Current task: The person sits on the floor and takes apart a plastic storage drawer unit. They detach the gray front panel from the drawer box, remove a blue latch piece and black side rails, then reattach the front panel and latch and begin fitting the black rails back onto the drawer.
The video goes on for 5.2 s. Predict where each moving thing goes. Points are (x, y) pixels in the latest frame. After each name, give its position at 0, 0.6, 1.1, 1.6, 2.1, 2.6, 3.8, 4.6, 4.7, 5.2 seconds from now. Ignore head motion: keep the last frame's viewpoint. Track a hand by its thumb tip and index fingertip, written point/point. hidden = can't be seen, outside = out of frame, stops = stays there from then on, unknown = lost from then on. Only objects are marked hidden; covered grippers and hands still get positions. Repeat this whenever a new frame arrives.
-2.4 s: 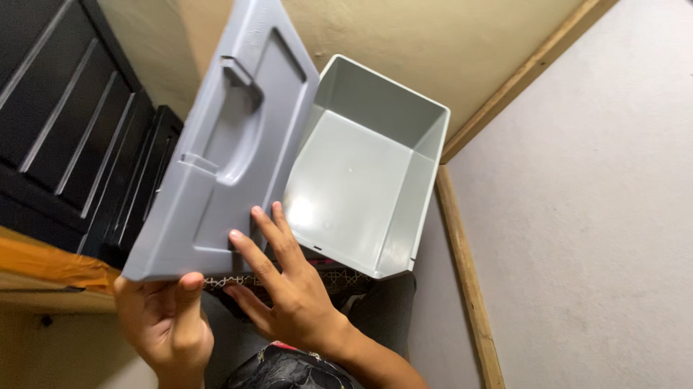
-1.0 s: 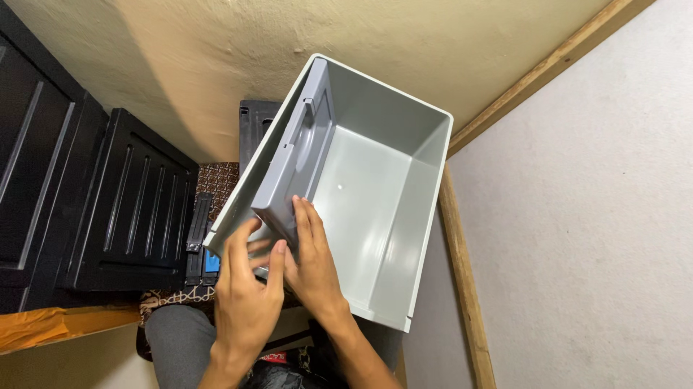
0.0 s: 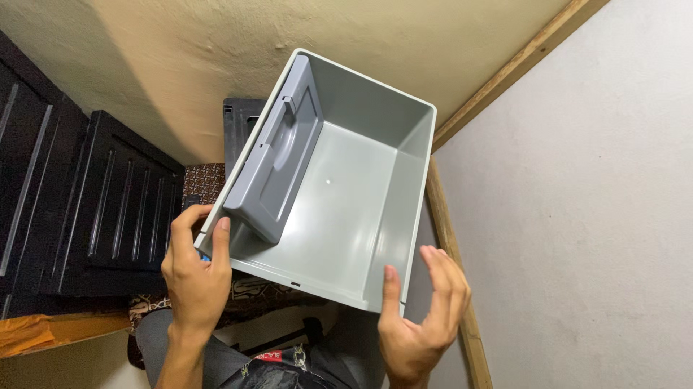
gray drawer front panel: (276, 151) (276, 151) (276, 151) (276, 151) (225, 149) (220, 140) (303, 169) (354, 144) (354, 145) (356, 150)
light gray drawer box: (330, 182) (313, 181) (297, 168) (297, 161) stops
left hand: (224, 223)/(206, 207) (216, 251)/(197, 238) (221, 254)/(193, 234) (222, 248)/(190, 213) (227, 251)/(206, 225) (171, 286)/(156, 262) (293, 260)/(275, 235) (337, 236)/(337, 218) (340, 235)/(339, 217) (338, 238)/(332, 221)
right hand: (392, 271)/(426, 251) (401, 241)/(409, 209) (389, 213)/(389, 188) (318, 258)/(322, 233) (243, 248)/(246, 194) (242, 273)/(241, 241) (325, 239)/(338, 227) (355, 224)/(372, 200) (354, 223)/(374, 200) (355, 227)/(383, 198)

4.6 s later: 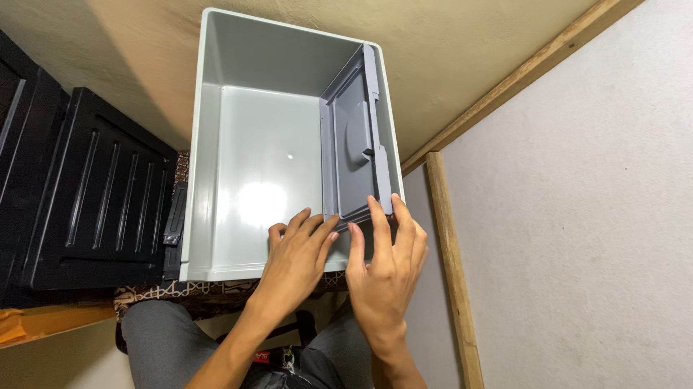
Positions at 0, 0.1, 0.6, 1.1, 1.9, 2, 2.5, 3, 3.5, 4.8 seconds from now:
blue latch piece: (187, 250) (187, 250) (187, 250) (187, 250) (187, 250) (187, 250) (187, 250) (181, 256) (128, 305) (294, 327)
left hand: (333, 238)/(333, 218) (336, 237)/(336, 217) (333, 240)/(328, 220) (296, 281)/(296, 267) (176, 297)/(178, 291) (178, 290)/(182, 283) (203, 277)/(199, 268) (194, 272)/(189, 269) (122, 319)/(126, 307) (272, 333)/(266, 295)
right hand: (352, 229)/(372, 204) (351, 228)/(375, 204) (352, 232)/(385, 203) (308, 276)/(317, 255) (185, 310)/(183, 295) (192, 296)/(190, 283) (221, 275)/(219, 263) (199, 277)/(199, 264) (177, 308)/(184, 271) (287, 343)/(301, 294)

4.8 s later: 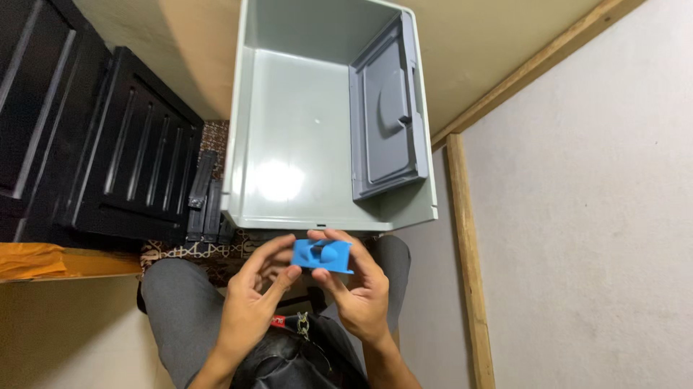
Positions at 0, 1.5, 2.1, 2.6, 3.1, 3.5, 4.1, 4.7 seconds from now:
blue latch piece: (322, 255) (330, 201) (324, 189) (333, 180) (327, 183) (327, 192) (317, 199) (322, 200)
left hand: (296, 270)/(291, 237) (331, 243)/(329, 221) (294, 246)/(291, 238) (259, 258)/(256, 252) (315, 209)/(313, 190) (315, 186)/(312, 169) (312, 209)/(297, 203) (297, 223)/(294, 211)
right hand: (313, 273)/(326, 231) (351, 213)/(347, 192) (340, 201)/(340, 183) (333, 202)/(340, 185) (339, 208)/(339, 197) (345, 208)/(342, 192) (342, 208)/(331, 187) (327, 226)/(327, 211)

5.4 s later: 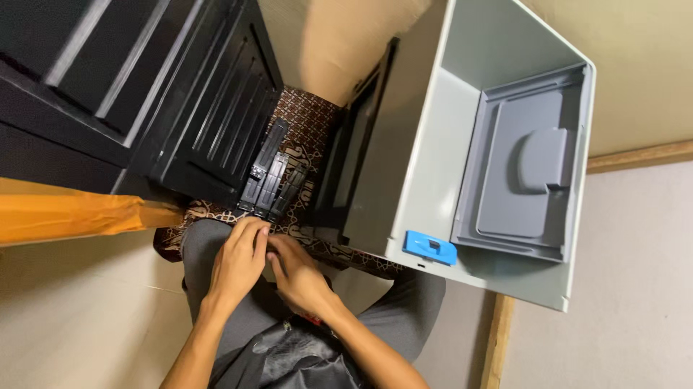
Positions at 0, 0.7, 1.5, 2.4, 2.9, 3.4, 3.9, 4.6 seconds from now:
black plastic rail: (270, 148) (270, 148) (268, 155) (256, 201) (305, 285) (356, 333) (383, 327) (447, 295)
left hand: (264, 230)/(265, 223) (261, 201)/(259, 181) (261, 190)/(252, 167) (258, 247)/(253, 228) (289, 320)/(287, 286) (330, 352)/(324, 296) (351, 341)/(369, 322) (415, 322)/(420, 273)
right hand: (271, 255)/(269, 236) (267, 213)/(274, 189) (274, 215)/(273, 191) (272, 238)/(270, 224) (311, 329)/(313, 297) (337, 373)/(363, 358) (347, 385)/(380, 367) (403, 346)/(429, 332)

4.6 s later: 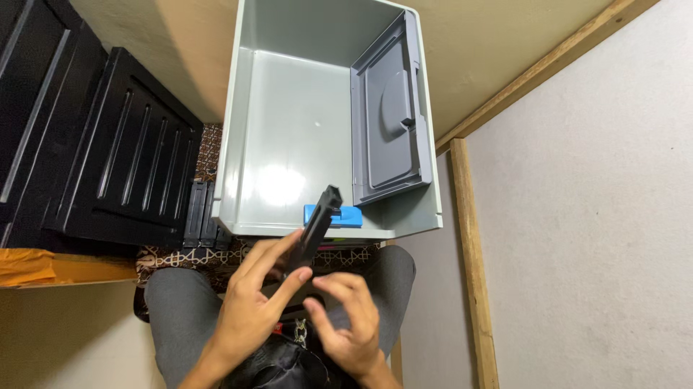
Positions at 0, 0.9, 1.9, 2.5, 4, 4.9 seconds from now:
black plastic rail: (311, 240) (308, 185) (309, 193) stops
black plastic rail: (229, 210) (229, 210) (229, 210) (229, 210) (237, 229) (200, 231)
left hand: (305, 276)/(298, 233) (293, 199)/(298, 172) (285, 227)/(300, 197) (263, 274)/(266, 254) (231, 260)/(227, 247) (202, 270)/(211, 262)
right hand: (306, 303)/(319, 281) (340, 210)/(344, 187) (338, 215)/(341, 199) (292, 253)/(291, 243) (236, 256)/(240, 239) (214, 268)/(217, 239)

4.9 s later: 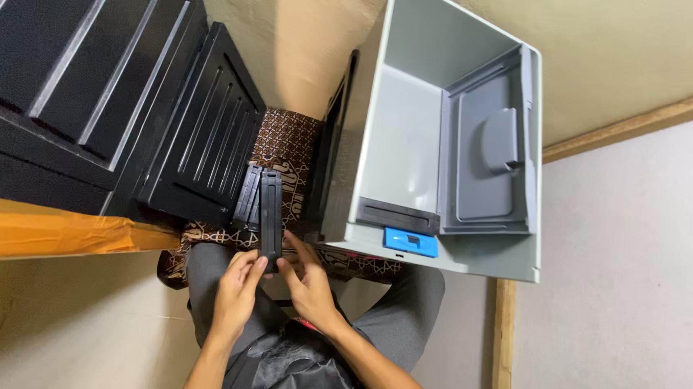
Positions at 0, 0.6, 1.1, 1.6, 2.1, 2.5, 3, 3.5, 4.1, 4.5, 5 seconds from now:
black plastic rail: (271, 221) (329, 283) (417, 302) (421, 295) (418, 287) (425, 278) (418, 270) (432, 235) (416, 207) (407, 196) (412, 196)
left hand: (264, 260)/(270, 253) (322, 326)/(314, 287) (409, 339)/(395, 287) (401, 332)/(396, 279) (400, 321)/(398, 277) (405, 302)/(408, 275) (397, 291)/(405, 270) (413, 262)/(415, 247) (396, 253)/(393, 239) (395, 246)/(386, 222) (391, 259)/(387, 237)
right hand: (280, 263)/(285, 233) (340, 339)/(349, 292) (412, 350)/(420, 306) (407, 344)/(418, 304) (400, 338)/(421, 303) (407, 340)/(431, 313) (422, 315)/(428, 285) (439, 279)/(440, 248) (434, 227)/(437, 193) (436, 220)/(420, 183) (431, 229)/(424, 195)

